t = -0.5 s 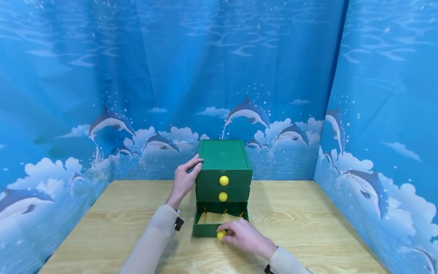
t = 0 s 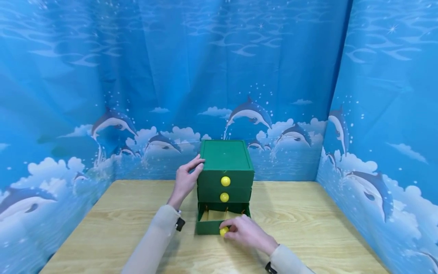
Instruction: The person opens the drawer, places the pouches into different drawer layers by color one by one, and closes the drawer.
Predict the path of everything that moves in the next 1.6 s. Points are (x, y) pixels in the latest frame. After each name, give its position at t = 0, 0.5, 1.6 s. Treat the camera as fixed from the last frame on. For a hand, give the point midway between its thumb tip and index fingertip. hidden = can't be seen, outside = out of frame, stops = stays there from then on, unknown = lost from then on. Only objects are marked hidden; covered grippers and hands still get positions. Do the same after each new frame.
green drawer with yellow knob: (222, 222) (223, 218) (223, 211)
right hand: (220, 234) (220, 228) (220, 218)

